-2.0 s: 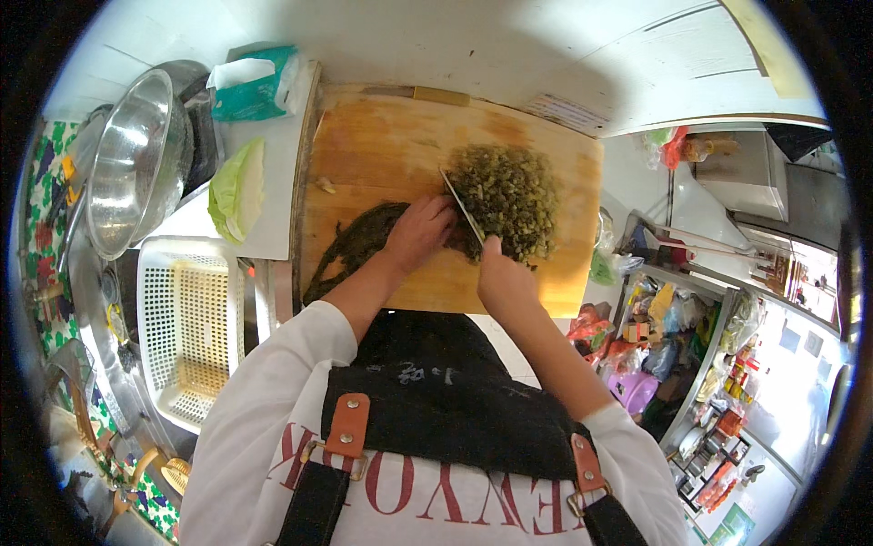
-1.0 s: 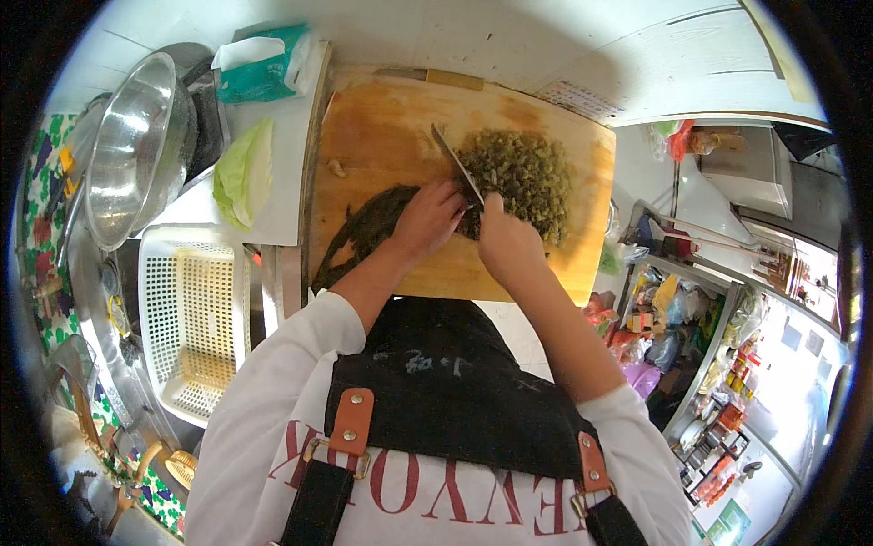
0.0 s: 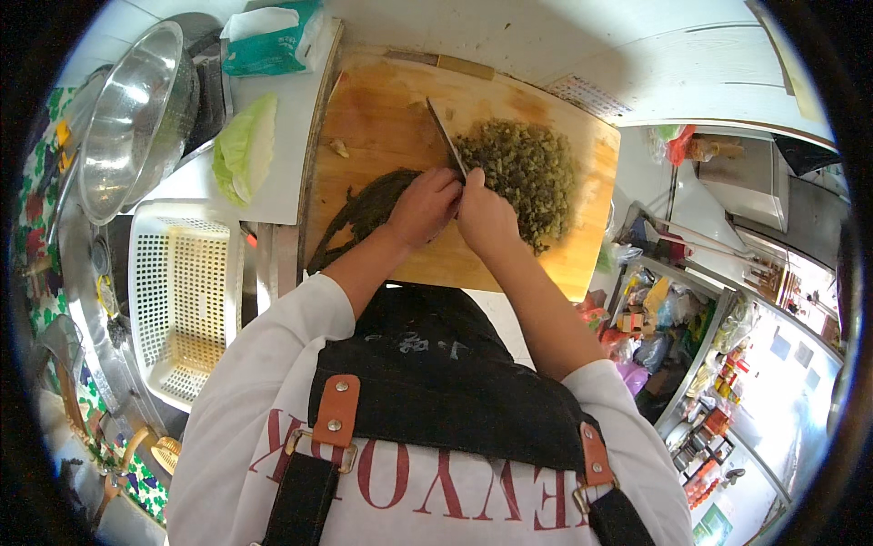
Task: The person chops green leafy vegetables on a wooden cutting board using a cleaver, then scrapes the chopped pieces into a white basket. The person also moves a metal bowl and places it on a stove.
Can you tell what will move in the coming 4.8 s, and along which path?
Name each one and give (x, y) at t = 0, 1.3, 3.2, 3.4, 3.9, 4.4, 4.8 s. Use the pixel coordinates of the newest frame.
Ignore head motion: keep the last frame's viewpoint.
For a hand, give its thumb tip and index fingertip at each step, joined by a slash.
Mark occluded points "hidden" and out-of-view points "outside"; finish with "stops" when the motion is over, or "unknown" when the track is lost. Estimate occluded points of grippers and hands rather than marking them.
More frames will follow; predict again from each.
steel cleaver: (449, 141) (455, 173) (439, 152) (443, 167) (426, 146) (432, 173) (433, 183)
bunch of dark leafy greens: (377, 203) (369, 208) (373, 214) (376, 214) (371, 213) (362, 219) (367, 212)
left hand: (456, 204)/(458, 195) (437, 212)/(441, 185) (440, 215)/(443, 197) (440, 215)/(444, 200) (435, 215)/(439, 199) (429, 215)/(431, 201) (424, 220)/(424, 201)
right hand: (472, 204)/(480, 198) (477, 221)/(488, 216) (465, 210)/(476, 206) (463, 217)/(473, 213) (453, 205)/(465, 197) (459, 220)/(470, 216) (456, 229)/(466, 223)

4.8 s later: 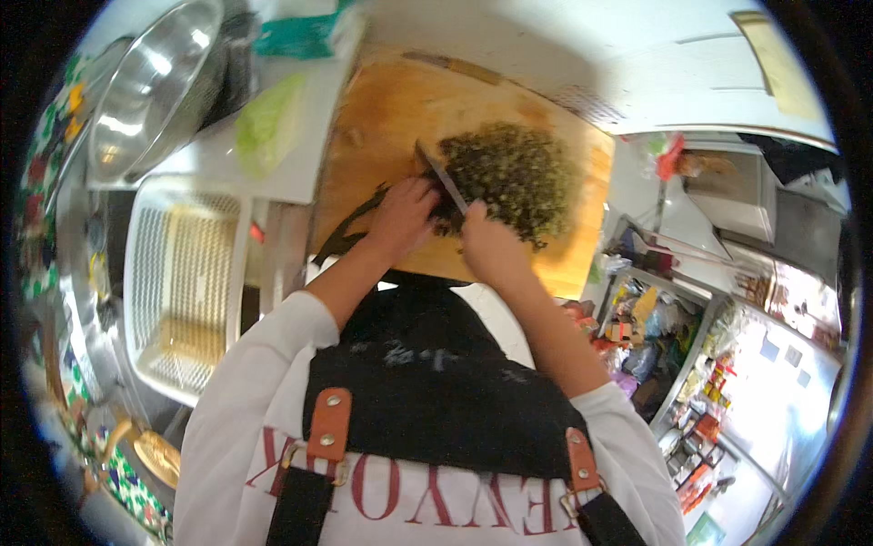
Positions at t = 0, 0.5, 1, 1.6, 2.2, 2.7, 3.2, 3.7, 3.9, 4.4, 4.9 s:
steel cleaver: (443, 179) (423, 184) (413, 164) (418, 193) (468, 163) (440, 158) (432, 148) (430, 178) (420, 162) (423, 174) (451, 160)
bunch of dark leafy greens: (377, 205) (369, 219) (365, 219) (361, 228) (380, 218) (380, 219) (374, 225) (366, 233) (366, 233) (360, 235) (366, 228)
left hand: (432, 215)/(434, 196) (421, 212)/(428, 193) (415, 217)/(424, 196) (413, 219)/(412, 202) (444, 205)/(446, 187) (443, 204)/(448, 186) (434, 212)/(441, 193) (427, 213)/(432, 196) (426, 214)/(431, 196) (417, 219)/(421, 202) (425, 202)/(422, 187)
right hand: (464, 223)/(474, 218) (436, 230)/(445, 216) (430, 215)/(436, 200) (428, 236)/(437, 214) (480, 210)/(492, 209) (459, 204)/(469, 206) (460, 203)/(465, 196) (454, 220)/(466, 218) (444, 212)/(453, 207) (456, 229)/(460, 221) (467, 209)/(479, 207)

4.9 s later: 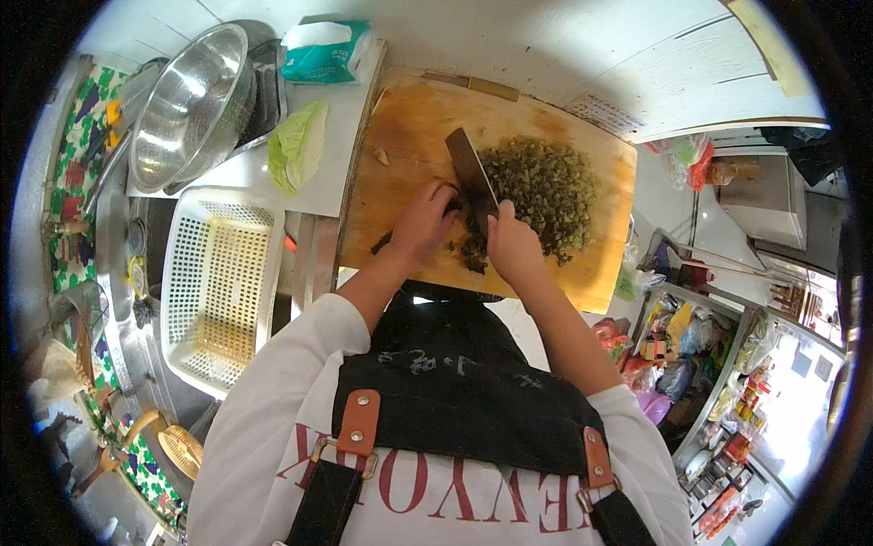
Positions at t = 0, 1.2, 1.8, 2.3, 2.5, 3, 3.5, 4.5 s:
steel cleaver: (472, 175) (451, 192) (441, 198) (430, 200) (426, 198) (497, 188) (511, 196) (526, 215)
bunch of dark leafy greens: (390, 239) (443, 213) (433, 216) (428, 225) (422, 226) hidden hidden hidden
left hand: (448, 215)/(445, 201) (446, 220)/(448, 205) (436, 229)/(435, 215) (424, 238)/(427, 225) (418, 238)/(420, 224) (466, 226)/(467, 207) (479, 203)/(467, 193) (495, 220)/(481, 211)
right hand: (487, 223)/(499, 221) (471, 235)/(483, 233) (466, 243)/(476, 238) (455, 242)/(465, 235) (451, 244)/(462, 236) (516, 226)/(524, 221) (558, 206)/(557, 200) (575, 221)/(571, 217)

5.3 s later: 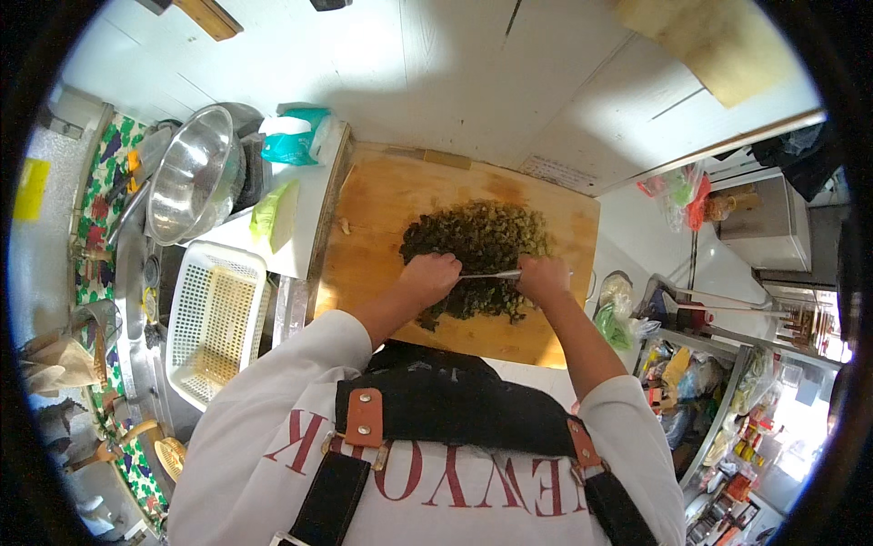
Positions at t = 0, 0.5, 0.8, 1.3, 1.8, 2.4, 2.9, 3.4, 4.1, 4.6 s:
steel cleaver: (484, 276) (480, 283) (484, 268) (469, 244) (469, 256) (473, 269) (471, 280) (502, 293) (561, 287) (543, 287)
left hand: (455, 284)/(447, 273) (450, 282)/(445, 274) (453, 273)/(444, 265) (443, 240)/(439, 235) (440, 250)/(435, 244) (445, 272)/(435, 263) (457, 294)/(463, 251) (465, 315)/(490, 259) (450, 229)/(457, 182) unknown
right hand: (527, 281)/(528, 275) (522, 285)/(524, 279) (528, 267)/(530, 264) (514, 248)/(516, 247) (507, 276)/(511, 273) (513, 287)/(516, 287) (515, 294)/(519, 291) (547, 306)/(550, 309) (557, 344)/(563, 349) (547, 342)/(557, 347)

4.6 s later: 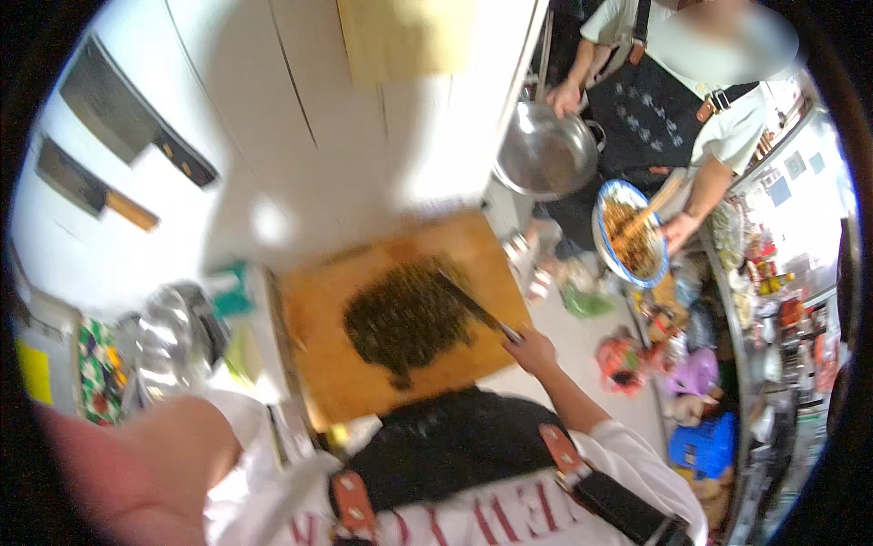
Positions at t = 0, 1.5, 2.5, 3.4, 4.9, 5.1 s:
steel cleaver: (472, 304) (458, 262) (508, 272) hidden (482, 243) (476, 232)
blue-rimmed bowl of noodles with chopsticks: (632, 233) (597, 257) (625, 389) (742, 381) hidden hidden
right hand: (504, 343)/(518, 344) (474, 331)/(479, 309) (629, 431)/(620, 418) (740, 377)/(734, 371) (501, 293)/(511, 268) (496, 292)/(503, 252)

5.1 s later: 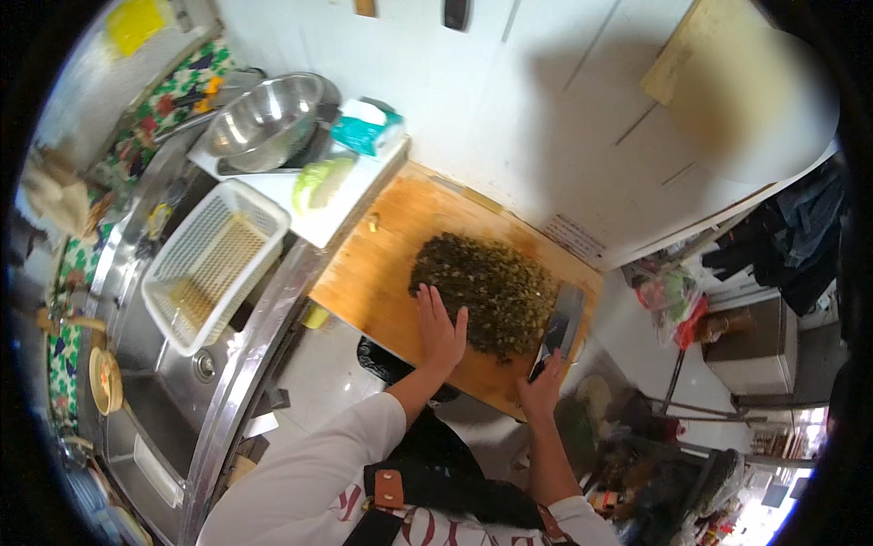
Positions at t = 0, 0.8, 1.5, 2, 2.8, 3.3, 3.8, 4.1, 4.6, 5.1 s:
steel cleaver: (561, 324) (554, 310) (577, 354) (508, 337) (443, 332) (216, 256) (256, 304) (426, 340) (485, 353) (478, 360)
chopped greens: (486, 292) (486, 292) (486, 292) (501, 280) (459, 273) (223, 227) (235, 245) (231, 239) stops
left hand: (465, 311)/(435, 286) (300, 261)/(280, 236) (494, 321)/(472, 277) (522, 338)/(520, 302) (502, 302)/(498, 260) (281, 236)/(257, 205) (272, 230)/(267, 215) (309, 237)/(310, 230) (310, 228)/(307, 225) (293, 222)/(296, 217)
right hand: (524, 375)/(560, 349) (550, 354)/(565, 337) (558, 389)/(554, 391) (494, 360)/(491, 357) (479, 332)/(470, 333) (271, 264)/(274, 271) (380, 343)/(378, 348) (489, 388)/(488, 387) (524, 395)/(522, 402) (517, 398)/(519, 410)

